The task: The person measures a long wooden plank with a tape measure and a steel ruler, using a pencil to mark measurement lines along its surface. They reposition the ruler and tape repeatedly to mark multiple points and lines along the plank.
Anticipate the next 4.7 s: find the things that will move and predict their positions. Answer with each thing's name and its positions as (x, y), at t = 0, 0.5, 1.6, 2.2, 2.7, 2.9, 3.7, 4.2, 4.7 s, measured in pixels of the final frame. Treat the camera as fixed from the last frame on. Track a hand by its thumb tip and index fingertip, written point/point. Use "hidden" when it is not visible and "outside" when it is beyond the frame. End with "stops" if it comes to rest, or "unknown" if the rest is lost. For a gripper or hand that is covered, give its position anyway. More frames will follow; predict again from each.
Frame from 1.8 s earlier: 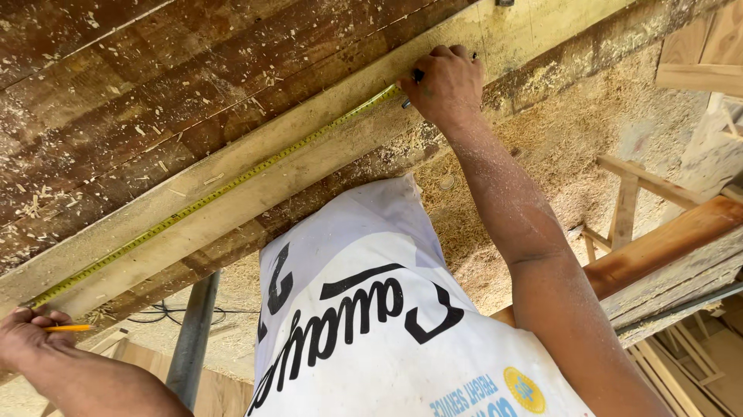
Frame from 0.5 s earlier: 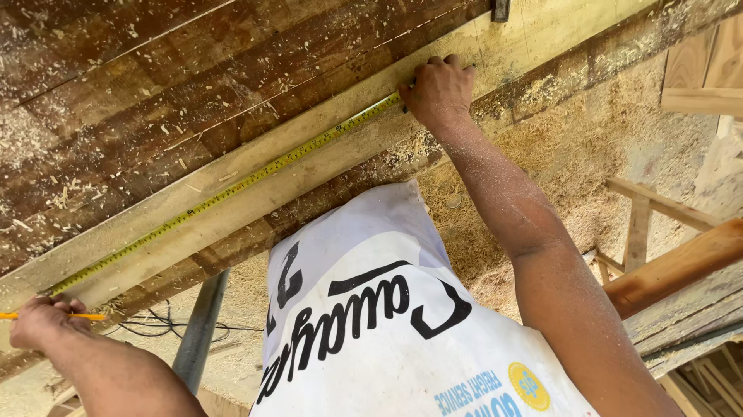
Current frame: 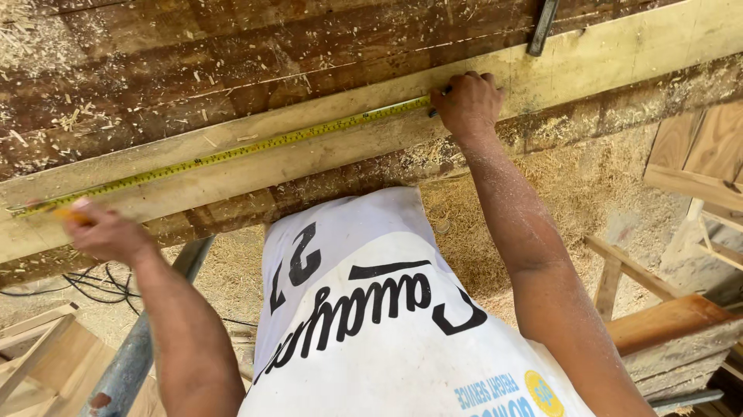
black and yellow tape measure: (448, 93) (446, 92) (445, 94) (448, 86) (452, 83) (452, 83) (454, 83) (426, 101) (358, 102)
yellow pencil: (67, 213) (247, 166) (235, 167) hidden hidden hidden hidden (80, 162) (24, 205)
left hand: (80, 198)/(93, 202) (245, 174)/(230, 146) (241, 168)/(228, 151) outside (372, 373)/(332, 294) (382, 390)/(335, 300) outside (87, 163)/(80, 161) (30, 193)/(28, 194)
right hand: (432, 95)/(448, 96) (432, 94)/(448, 97) (431, 91)/(445, 95) (436, 87)/(451, 92) (440, 88)/(453, 90) (438, 89)/(453, 89) (439, 89)/(458, 88) (444, 78)/(467, 63) (428, 79)/(444, 68)

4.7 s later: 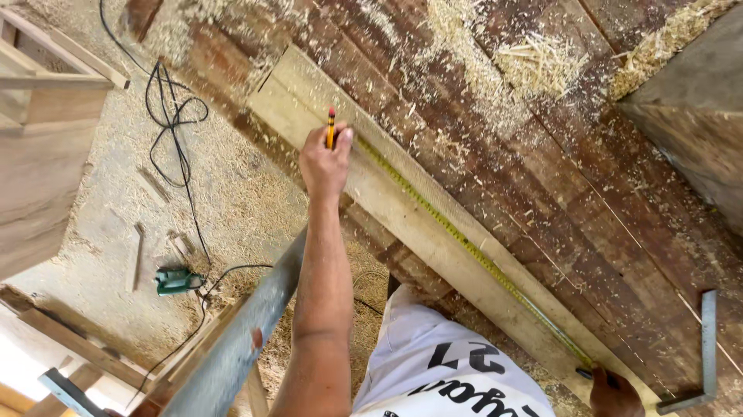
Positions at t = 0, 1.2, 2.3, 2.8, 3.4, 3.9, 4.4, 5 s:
black and yellow tape measure: (606, 379) (636, 398) outside outside outside outside outside outside
yellow pencil: (331, 129) (270, 173) (477, 220) outside outside outside (531, 361) (516, 291)
left hand: (345, 131)/(341, 126) (281, 132)/(280, 132) (483, 227)/(476, 215) outside outside outside (532, 370)/(526, 359) (516, 306)/(507, 285)
right hand: (590, 354)/(602, 357) (586, 375)/(588, 379) (609, 369)/(608, 370) outside outside outside (557, 415)/(579, 396) outside

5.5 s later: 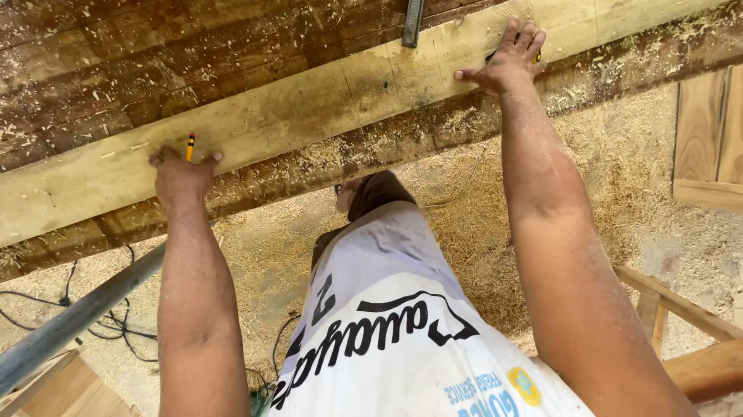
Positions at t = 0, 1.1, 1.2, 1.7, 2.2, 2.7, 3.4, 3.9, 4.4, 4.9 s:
black and yellow tape measure: (513, 56) (543, 34) stops
yellow pencil: (190, 148) (181, 157) (178, 157) (311, 142) (341, 118) (335, 111) (333, 113) (290, 118) (329, 126) (340, 124)
steel L-shaped square ruler: (413, 20) (417, 76) (423, 78) (432, 81) (431, 78) (430, 82) stops
left hand: (221, 154)/(157, 146) (219, 157)/(156, 157) (217, 158)/(156, 157) (318, 133)/(316, 132) (351, 112)/(345, 108) (350, 110)/(343, 107) (345, 109)/(340, 107) (301, 100)/(311, 98) (337, 113)/(332, 108) (346, 110)/(343, 106)
right hand: (453, 76)/(520, 11) (470, 51)/(477, 63) (475, 58)/(483, 68) (478, 59)/(497, 60) (474, 65)/(491, 69) (471, 70)/(489, 75) (467, 70)/(484, 79) (465, 72)/(489, 77) (466, 69)/(487, 72) (464, 65)/(488, 69)

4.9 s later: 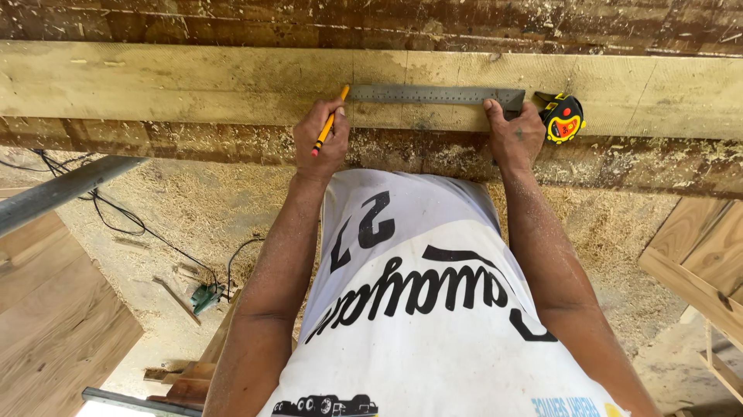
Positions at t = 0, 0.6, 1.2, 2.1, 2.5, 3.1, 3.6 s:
yellow pencil: (330, 120) (315, 128) (334, 107) (320, 125) (329, 123) (330, 125) (349, 123)
left hand: (341, 108)/(339, 103) (330, 111)/(324, 99) (343, 99)/(340, 86) (339, 100)/(335, 95) (340, 103)/(341, 92) (343, 104)/(342, 93) (377, 108)/(379, 95)

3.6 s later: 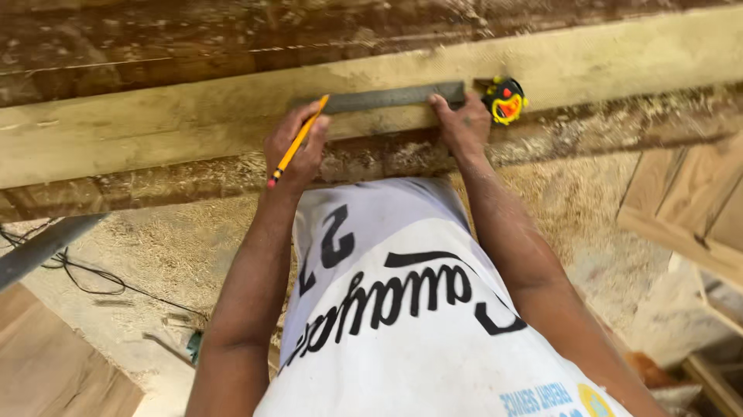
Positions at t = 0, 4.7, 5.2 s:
yellow pencil: (298, 140) (230, 199) (274, 115)
steel L-shaped square ruler: (397, 97) hidden (304, 123)
left hand: (324, 121)/(322, 107) (235, 174)/(231, 161) (277, 91)/(272, 71)

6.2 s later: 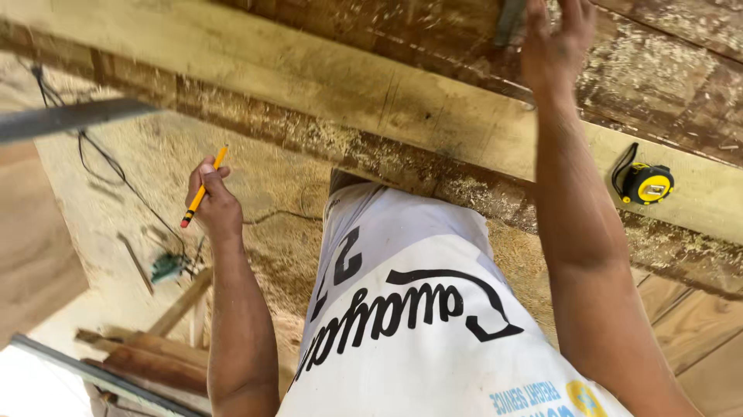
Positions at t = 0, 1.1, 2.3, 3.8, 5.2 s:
yellow pencil: (203, 188) (247, 152) (340, 70) (249, 42) (235, 87)
steel L-shaped square ruler: (511, 20) outside (426, 109) (430, 101) (482, 34)
left hand: (205, 170)/(216, 165) (256, 156)/(256, 163) (344, 81)/(337, 76) (273, 37)/(289, 28) (257, 69)/(259, 69)
right hand: outside (504, 4)/outside (481, 122)/(486, 136) (472, 118)/(483, 131) (533, 58)/(526, 67)

